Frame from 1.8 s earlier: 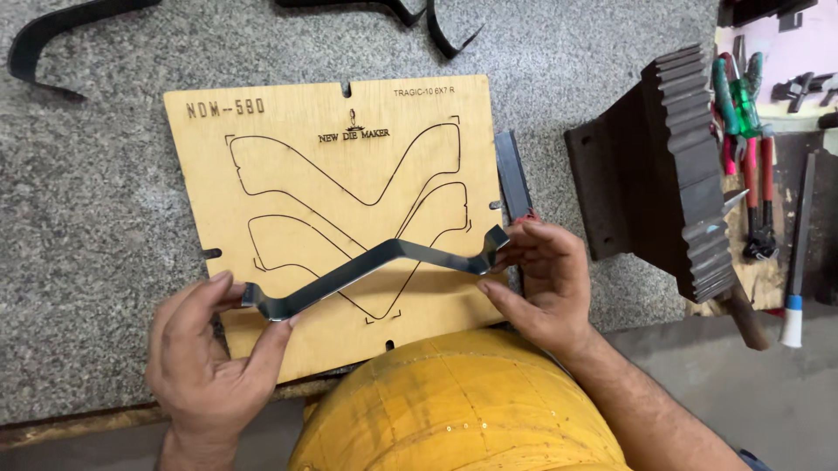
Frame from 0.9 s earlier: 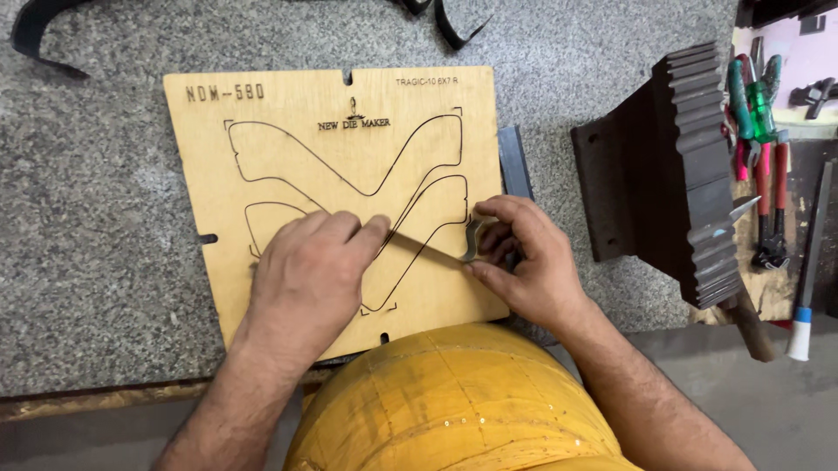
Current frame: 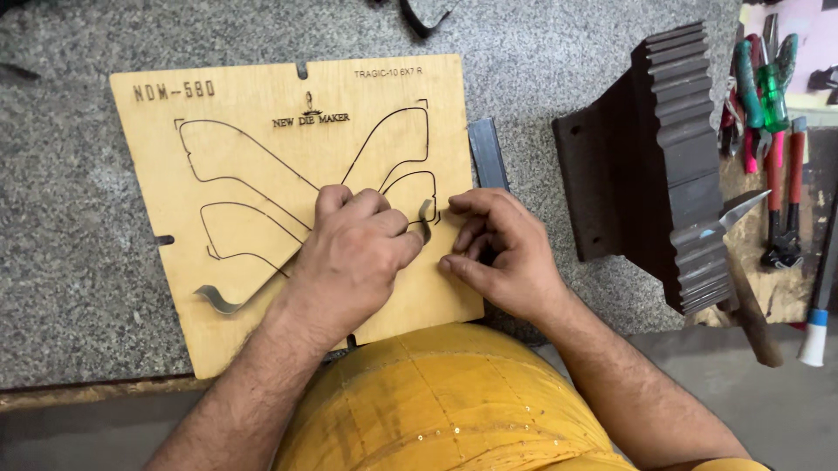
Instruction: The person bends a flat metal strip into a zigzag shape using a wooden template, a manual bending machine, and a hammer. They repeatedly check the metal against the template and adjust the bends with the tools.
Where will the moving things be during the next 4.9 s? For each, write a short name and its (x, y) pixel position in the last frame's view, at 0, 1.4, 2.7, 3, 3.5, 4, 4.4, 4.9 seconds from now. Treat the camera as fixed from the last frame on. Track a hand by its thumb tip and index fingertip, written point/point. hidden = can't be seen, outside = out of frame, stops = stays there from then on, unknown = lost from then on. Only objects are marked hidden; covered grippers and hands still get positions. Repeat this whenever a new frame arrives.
bent zigzag metal strip: (278, 277) (308, 313) (337, 311) (329, 316) (399, 261) (279, 333) (311, 364) (424, 270)
wooden template board: (301, 209) (301, 209) (301, 209) (301, 209) (301, 209) (301, 209) (346, 221) (338, 215)
left hand: (399, 248)/(412, 248) (66, 407)/(159, 425) (245, 331)/(225, 296) (279, 343)/(238, 292) (379, 302)/(384, 266) (394, 284)/(408, 241) (407, 294)/(413, 257) (419, 311)/(403, 272)
right hand: (448, 260)/(453, 206) (459, 246)/(438, 205) (438, 264)/(446, 249) (438, 262)/(445, 248) (441, 262)/(450, 245) (460, 274)/(471, 238) (470, 312)/(474, 261) (474, 344)/(457, 304)

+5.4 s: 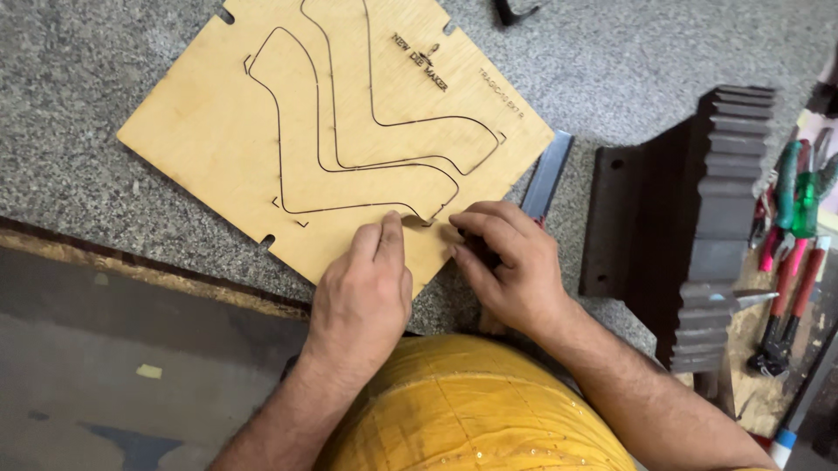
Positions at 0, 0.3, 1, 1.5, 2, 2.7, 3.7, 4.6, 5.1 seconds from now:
bent zigzag metal strip: (412, 220) (415, 224) (414, 219) (416, 218) (423, 226) (497, 368) (432, 352) (742, 249) (734, 258)
hammer with white-taped handle: hidden hidden hidden hidden hidden (746, 337) (746, 337) (771, 316) outside
left hand: (401, 262)/(389, 214) (408, 269)/(392, 221) (412, 264)/(391, 222) (414, 264)/(394, 223) (411, 269)/(404, 222) (471, 390)/(486, 366) (597, 388)/(603, 388) (726, 253)/(688, 244) (718, 260)/(694, 252)
right hand: (455, 246)/(456, 217) (451, 235)/(456, 208) (447, 229)/(456, 200) (449, 229)/(459, 200) (469, 258)/(484, 220) (523, 378)/(542, 372) (597, 388)/(626, 383) (749, 354)/(744, 332) (820, 432)/(836, 394)

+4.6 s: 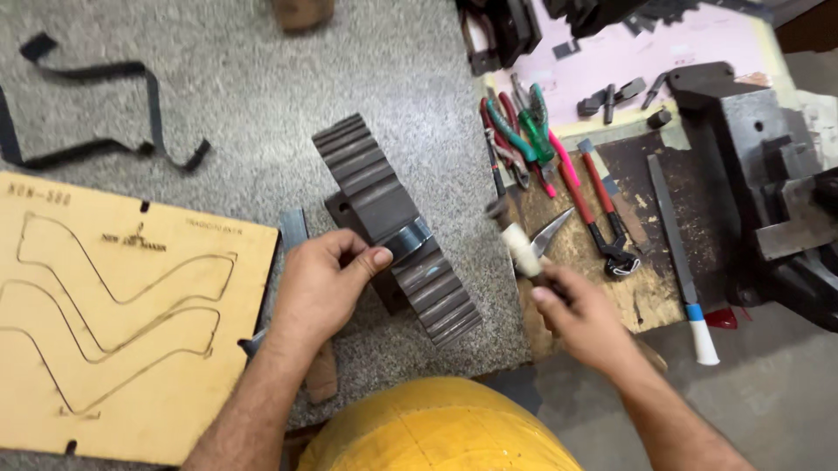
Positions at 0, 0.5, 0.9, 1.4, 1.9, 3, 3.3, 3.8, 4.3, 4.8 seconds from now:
bent zigzag metal strip: (403, 241) (403, 251) (406, 255) (412, 247) (408, 247) (404, 255) (405, 248) (350, 293) (193, 411) (97, 411)
hammer with white-taped handle: (524, 255) (579, 309) (494, 282) (559, 263) (511, 265) (501, 283) (509, 277) (487, 253) (454, 241) (454, 241)
left hand: (384, 254)/(365, 263) (384, 263)/(372, 266) (390, 263)/(378, 264) (396, 259)/(365, 259) (395, 253)/(368, 260) (397, 251)/(367, 256) (394, 246)/(363, 250) (342, 301)/(347, 312) (208, 438)/(195, 422) (68, 438)/(81, 411)
right hand: (538, 295)/(538, 275) (554, 344)/(538, 305) (552, 346)/(533, 303) (580, 330)/(571, 273) (551, 329)/(537, 279) (543, 339)/(535, 292) (548, 339)/(544, 291) (513, 299)/(515, 264) (436, 386)/(436, 365) (256, 449)/(245, 431)

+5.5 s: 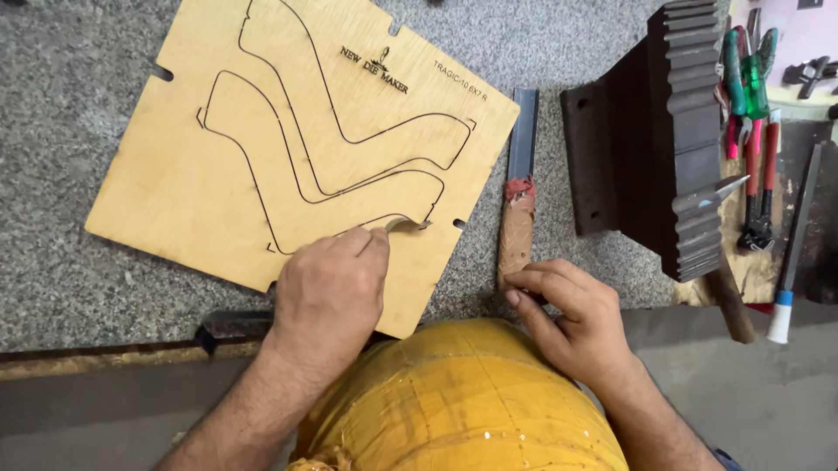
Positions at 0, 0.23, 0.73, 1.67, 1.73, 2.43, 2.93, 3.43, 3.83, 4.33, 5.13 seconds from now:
bent zigzag metal strip: (259, 322) (406, 223) (415, 231) outside outside outside outside outside outside outside outside
bending machine lever: hidden hidden hidden (754, 389) (738, 393) (715, 438) (713, 440) (708, 430) (710, 433) (727, 456) (739, 441)
left hand: (375, 257)/(379, 236) (387, 260)/(384, 237) (398, 266)/(398, 242) outside outside outside outside outside outside outside outside
right hand: (512, 295)/(512, 277) (517, 292)/(517, 275) (572, 319)/(574, 302) (746, 433)/(765, 446) (735, 444)/(750, 456) outside outside outside outside outside outside

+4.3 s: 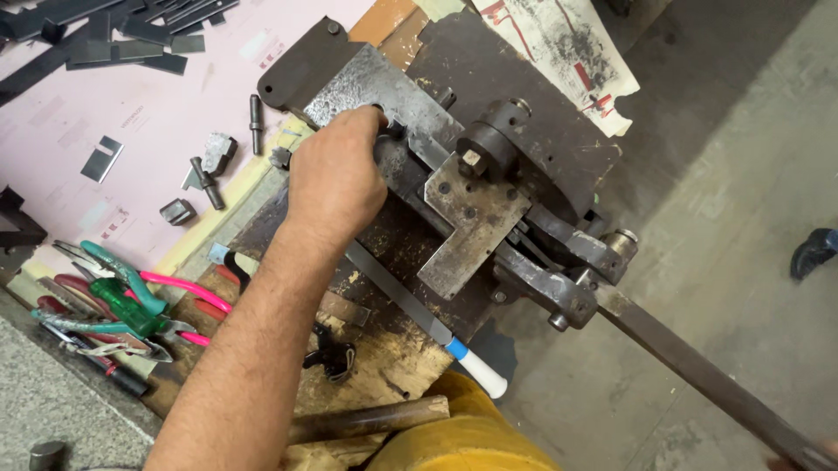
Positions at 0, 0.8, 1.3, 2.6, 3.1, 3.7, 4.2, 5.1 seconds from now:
bent zigzag metal strip: (390, 131) (387, 143) (384, 149) outside outside outside outside outside
bending machine lever: (707, 379) (693, 378) (682, 364) hidden hidden hidden hidden hidden
left hand: (359, 153)/(371, 126) (357, 160)/(371, 131) (364, 157)/(366, 129) outside outside outside outside outside
right hand: (725, 437)/(747, 438) (711, 421)/(730, 421) (715, 412)/(730, 409) outside outside outside outside outside

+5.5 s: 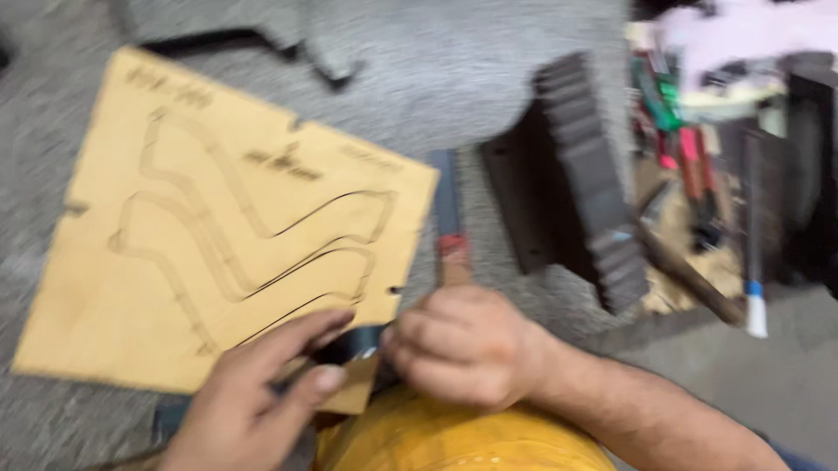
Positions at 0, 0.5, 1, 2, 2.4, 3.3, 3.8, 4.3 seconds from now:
bent zigzag metal strip: (343, 345) (495, 306) outside (767, 251) (775, 260) (760, 262) (752, 251) outside
hammer with white-taped handle: (676, 195) (676, 195) (809, 286) (826, 293) outside outside (812, 306) outside
left hand: (329, 372)/(333, 330) (480, 338)/(478, 317) outside (760, 255)/(752, 248) (767, 260)/(760, 254) (755, 262)/(748, 256) (744, 253)/(739, 247) outside
right hand: (394, 357)/(387, 342) (678, 223)/(714, 200) (776, 329)/(745, 321) (785, 336)/(822, 325) (820, 341)/outside (806, 338)/(835, 329) (766, 349)/(787, 333) (792, 348)/(836, 328)

